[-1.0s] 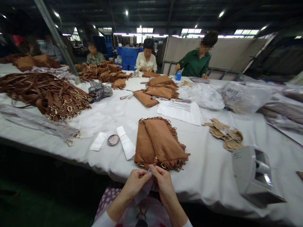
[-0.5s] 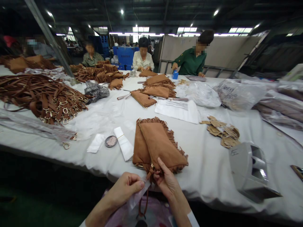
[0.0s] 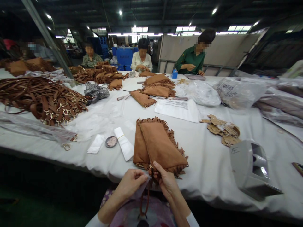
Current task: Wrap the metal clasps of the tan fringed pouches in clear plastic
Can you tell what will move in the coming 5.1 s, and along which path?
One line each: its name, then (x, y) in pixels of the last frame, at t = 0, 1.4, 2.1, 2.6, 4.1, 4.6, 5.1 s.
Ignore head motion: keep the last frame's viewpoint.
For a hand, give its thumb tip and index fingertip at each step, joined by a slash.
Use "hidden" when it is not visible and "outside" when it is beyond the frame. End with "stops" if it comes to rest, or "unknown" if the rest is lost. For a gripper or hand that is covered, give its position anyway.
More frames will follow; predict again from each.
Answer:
tan fringed pouch with wrist strap: (162, 146) (162, 140) (168, 135) (173, 134) (159, 141) stops
clear plastic sleeve: (141, 189) (138, 175) (149, 140) (157, 136) (125, 176) (133, 189) (127, 201)
left hand: (149, 175)/(148, 182) (158, 156)/(156, 163) (159, 124)/(160, 127) (166, 118)/(168, 120) (140, 162)/(141, 165) (138, 191)/(140, 188) (144, 187)/(145, 188)
right hand: (153, 161)/(154, 165) (161, 152)/(162, 154) (168, 149)/(174, 143) (170, 140)/(171, 140) (152, 204)/(149, 202) (148, 175)/(146, 175) (145, 176)/(143, 181)

